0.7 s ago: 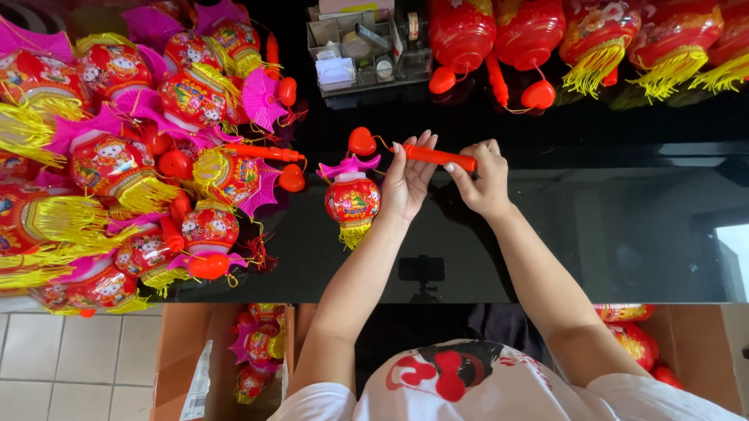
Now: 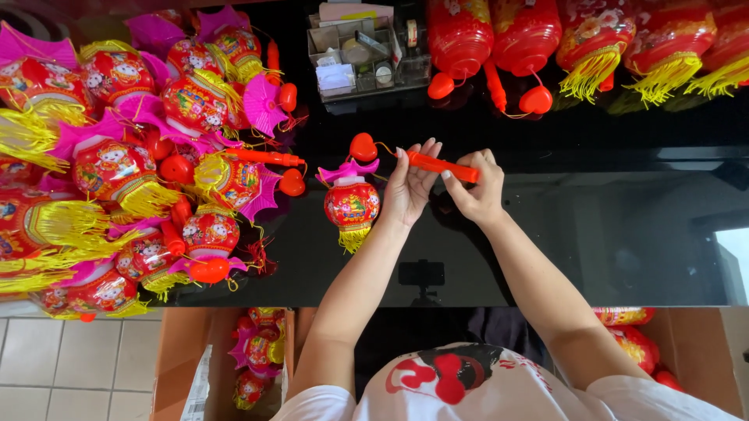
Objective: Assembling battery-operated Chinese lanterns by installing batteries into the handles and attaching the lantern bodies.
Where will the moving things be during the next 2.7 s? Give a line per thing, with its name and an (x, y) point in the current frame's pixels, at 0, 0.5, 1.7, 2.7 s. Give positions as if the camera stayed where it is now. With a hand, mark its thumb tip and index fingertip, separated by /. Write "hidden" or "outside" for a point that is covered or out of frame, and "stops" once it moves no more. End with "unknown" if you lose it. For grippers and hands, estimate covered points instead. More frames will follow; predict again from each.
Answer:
red plastic lantern handle tube: (445, 167) (440, 163) (503, 155) (456, 149)
small red handle cap on string: (403, 156) (400, 154) (421, 162) (412, 160)
pair of blue and white batteries: hidden hidden (430, 181) (443, 147)
left hand: (401, 150)/(418, 147) (400, 145)/(416, 146) (416, 148)/(434, 150) (425, 157)/(430, 149)
right hand: (443, 171)/(457, 174) (437, 169)/(452, 165) (517, 127)/(510, 137) (442, 161)/(447, 149)

